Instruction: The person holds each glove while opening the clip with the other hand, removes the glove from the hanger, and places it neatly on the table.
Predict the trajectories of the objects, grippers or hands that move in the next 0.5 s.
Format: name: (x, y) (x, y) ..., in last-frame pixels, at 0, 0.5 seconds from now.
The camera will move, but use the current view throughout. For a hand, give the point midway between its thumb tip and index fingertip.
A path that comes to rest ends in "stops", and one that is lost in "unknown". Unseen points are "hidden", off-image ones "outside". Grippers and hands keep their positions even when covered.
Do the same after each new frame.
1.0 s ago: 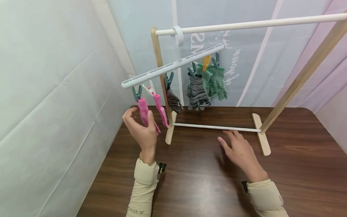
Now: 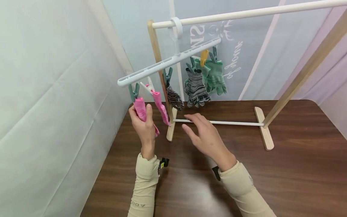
right hand: (186, 121) (164, 111)

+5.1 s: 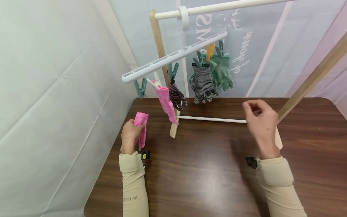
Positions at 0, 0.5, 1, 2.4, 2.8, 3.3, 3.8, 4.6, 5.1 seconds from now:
pink knit glove: (142, 128) (142, 128) (143, 137) (137, 131) (136, 131) (122, 130) stops
left hand: (141, 124) (143, 123) (139, 127) (142, 128) (140, 125) (155, 100) (163, 100) (166, 106) (166, 110)
right hand: (250, 102) (297, 102) (300, 100) (301, 109) (301, 108) (302, 109) (303, 111) (301, 120) (222, 115)

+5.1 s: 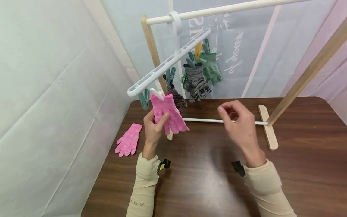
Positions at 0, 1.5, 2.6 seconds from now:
pink knit glove: (168, 113) (168, 124) hidden
right hand: (224, 108) (163, 95) unknown

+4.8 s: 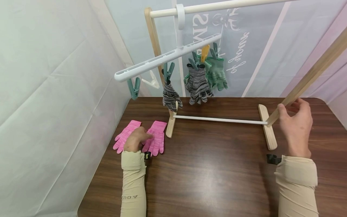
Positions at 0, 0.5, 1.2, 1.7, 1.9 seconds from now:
left hand: (152, 140) (154, 113) (170, 97) (169, 94) unknown

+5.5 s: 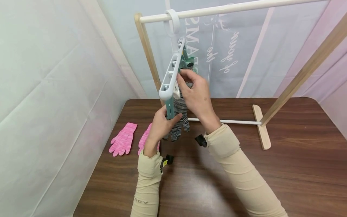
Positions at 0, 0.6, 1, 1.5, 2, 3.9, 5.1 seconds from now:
gray striped glove: (179, 119) (181, 125) (184, 131) (187, 136) (187, 143) (187, 146) hidden
left hand: (181, 113) (184, 118) (187, 125) (189, 127) (189, 127) (187, 138) unknown
right hand: (177, 73) (212, 86) (251, 96) (283, 95) (290, 96) (281, 93) unknown

